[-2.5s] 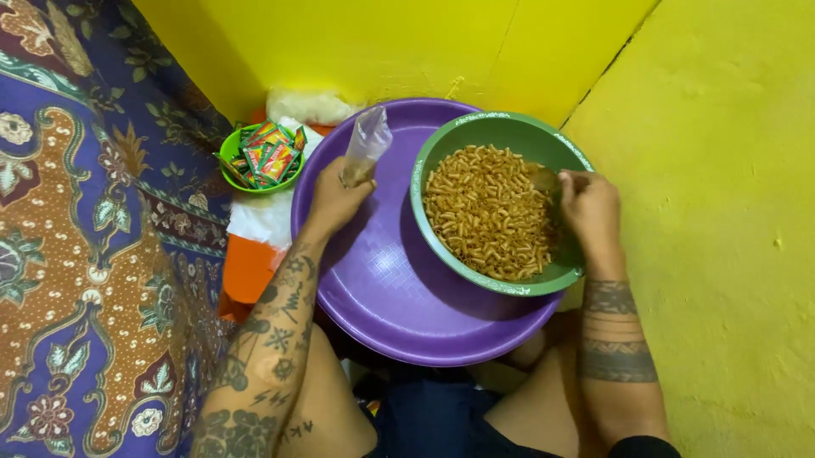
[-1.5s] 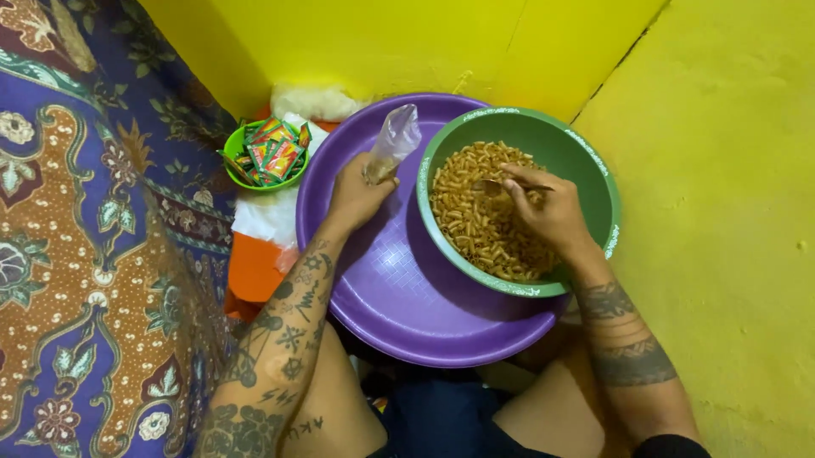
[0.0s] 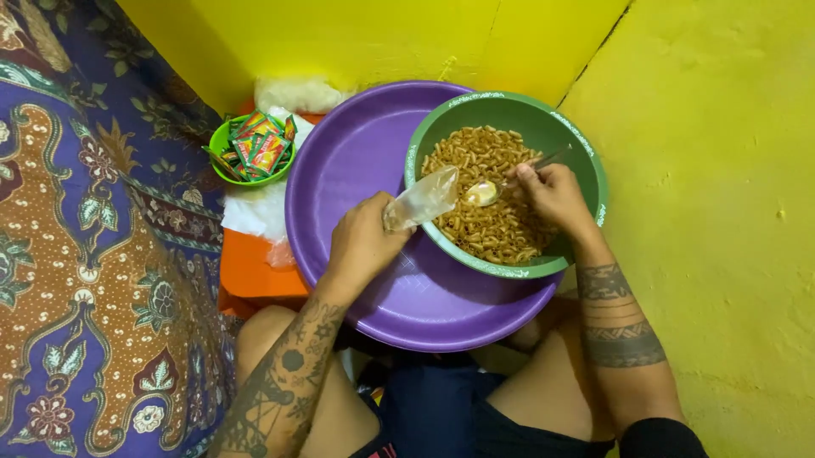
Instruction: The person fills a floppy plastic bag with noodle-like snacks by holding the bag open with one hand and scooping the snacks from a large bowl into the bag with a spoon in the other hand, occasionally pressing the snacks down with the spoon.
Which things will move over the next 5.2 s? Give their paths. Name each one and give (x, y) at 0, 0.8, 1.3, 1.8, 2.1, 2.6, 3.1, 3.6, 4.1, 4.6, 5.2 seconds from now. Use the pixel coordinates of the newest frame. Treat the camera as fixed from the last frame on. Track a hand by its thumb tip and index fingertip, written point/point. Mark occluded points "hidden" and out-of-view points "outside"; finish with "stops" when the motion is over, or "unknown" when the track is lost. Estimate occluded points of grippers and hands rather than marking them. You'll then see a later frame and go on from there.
clear plastic bag: (422, 200) (439, 208) (439, 220) (437, 219) (445, 211) (450, 209) (445, 216) (446, 218) (445, 217) (442, 210) (411, 169)
metal spoon: (516, 177) (479, 189) (483, 217) (483, 225) (505, 211) (512, 203) (502, 204) (496, 203) (494, 202) (507, 185) (529, 173)
left hand: (406, 230)/(396, 216) (438, 238)/(428, 209) (432, 241)/(431, 215) (434, 237)/(433, 214) (436, 231)/(432, 208) (436, 237)/(439, 212) (437, 240)/(438, 218) (439, 247)/(437, 229) (438, 248)/(441, 223) (435, 241)/(434, 216) (417, 200)/(403, 175)
right hand: (510, 169)/(512, 191) (456, 195)/(456, 195) (454, 221)/(457, 217) (456, 222)/(451, 218) (494, 211)/(480, 202) (507, 199)/(489, 195) (507, 206)/(489, 202) (507, 199)/(490, 198) (507, 197)/(490, 199) (518, 179)/(500, 172) (527, 171)/(533, 176)

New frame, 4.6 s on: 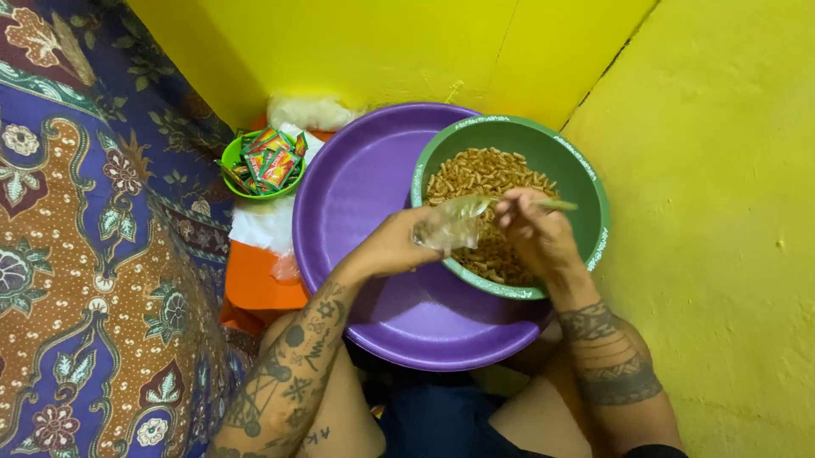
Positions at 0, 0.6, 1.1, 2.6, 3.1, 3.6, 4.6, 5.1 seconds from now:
clear plastic bag: (450, 225) (421, 185) (380, 174) (425, 193) (444, 226) (449, 237) (468, 223) (462, 227)
metal spoon: (513, 202) (536, 192) (516, 199) (542, 185) (553, 193) (494, 222) (523, 225) (512, 227)
left hand: (442, 255)/(442, 230) (425, 214)/(413, 191) (401, 179)/(392, 180) (427, 228)/(413, 205) (432, 258)/(428, 233) (436, 267)/(439, 233) (445, 244)/(455, 220) (459, 242)/(457, 227)
right hand: (524, 197)/(507, 190) (533, 190)/(539, 195) (510, 202)/(509, 204) (548, 174)/(535, 182) (561, 177)/(544, 189) (478, 228)/(475, 223) (500, 218)/(492, 210) (490, 225)/(485, 219)

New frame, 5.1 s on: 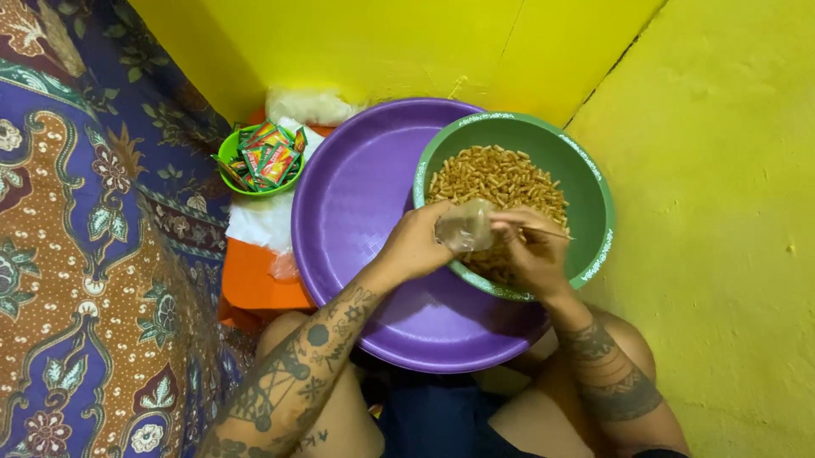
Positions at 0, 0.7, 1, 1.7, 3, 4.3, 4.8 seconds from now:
metal spoon: (516, 226) (512, 229) (510, 228) (524, 211) (513, 218) (514, 217) (565, 191)
left hand: (462, 242)/(460, 226) (468, 246)/(455, 229) (470, 248)/(464, 228) (466, 242)/(454, 240) (470, 257)/(462, 240) stops
right hand: (493, 225)/(488, 218) (494, 227)/(485, 223) (485, 222)/(478, 220) (525, 207)/(507, 207) (500, 221)/(491, 218) (500, 219)/(490, 215) (568, 178)/(552, 173)

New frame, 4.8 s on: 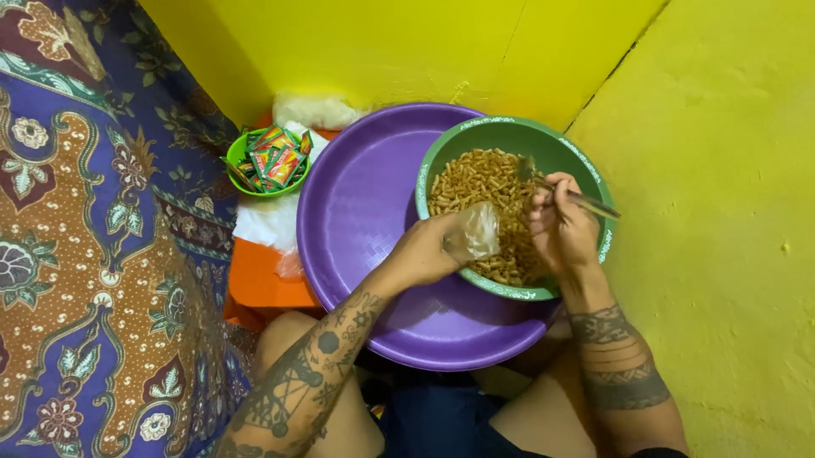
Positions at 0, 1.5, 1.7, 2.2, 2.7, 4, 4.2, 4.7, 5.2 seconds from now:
clear plastic bag: (472, 234) (478, 217) (466, 207) (383, 153) (369, 163) (409, 180) (428, 206) (440, 222) (451, 240)
metal spoon: (565, 193) (579, 202) (576, 205) (571, 194) (564, 191) (544, 190) (542, 191) (552, 196) (485, 230)
left hand: (473, 260)/(462, 245) (469, 262)/(466, 215) (449, 242)/(449, 202) (408, 195)/(395, 175) (369, 167)/(393, 168) (423, 223)/(408, 191) (415, 231)/(411, 209) (417, 251)/(419, 231) (439, 267)/(444, 233)
right hand: (569, 181)/(553, 176) (511, 216)/(545, 231) (511, 220)/(541, 232) (543, 198)/(543, 210) (580, 177)/(551, 189) (537, 185)/(531, 214) (548, 179)/(532, 198) (570, 177)/(546, 191) (469, 226)/(465, 237)

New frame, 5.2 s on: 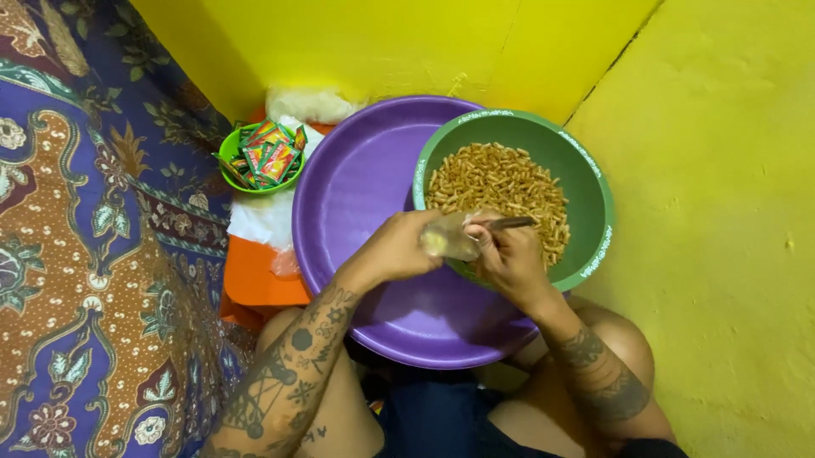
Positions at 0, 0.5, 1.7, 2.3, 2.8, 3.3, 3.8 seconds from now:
metal spoon: (484, 228) (483, 243) (509, 212) (500, 222) (501, 220) (504, 218) (510, 217)
right hand: (468, 224)/(464, 234) (462, 242)/(459, 237) (519, 212)/(497, 208) (499, 222)/(479, 217) (510, 215)/(482, 214) (517, 210)/(484, 211) (514, 210)/(487, 209)

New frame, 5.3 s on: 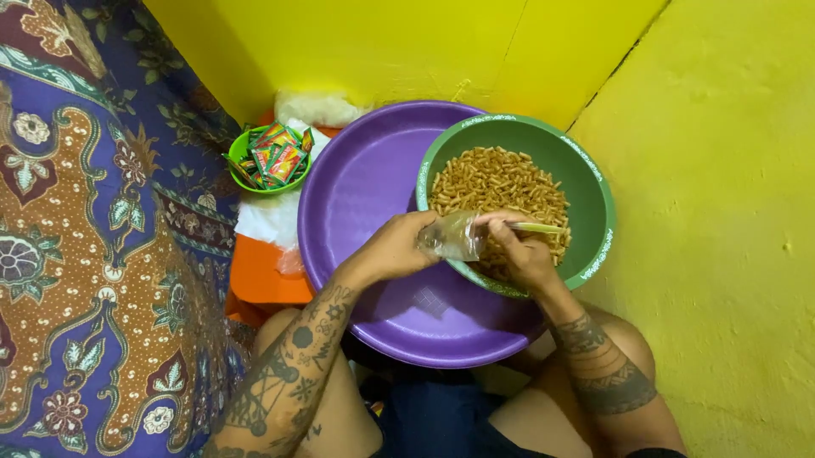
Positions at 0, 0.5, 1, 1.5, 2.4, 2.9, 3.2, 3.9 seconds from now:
clear plastic bag: (452, 237) (443, 241) (441, 242) (443, 240) (441, 247) (387, 192) (372, 171) (416, 230)
metal spoon: (500, 225) (500, 216) (485, 228) (478, 234) (479, 244) (538, 186) (517, 196) (538, 194)
left hand: (437, 261)/(443, 239) (454, 293)/(454, 250) (439, 284)/(439, 250) (443, 286)/(445, 245) (435, 284)/(439, 255) (380, 227)/(374, 200) (381, 213)/(364, 185) (403, 268)/(404, 237)
right hand: (486, 226)/(471, 222) (473, 216)/(459, 221) (462, 232)/(455, 238) (456, 239)/(457, 250) (451, 249)/(449, 247) (539, 178)/(524, 182) (512, 192)/(511, 216) (536, 181)/(514, 196)

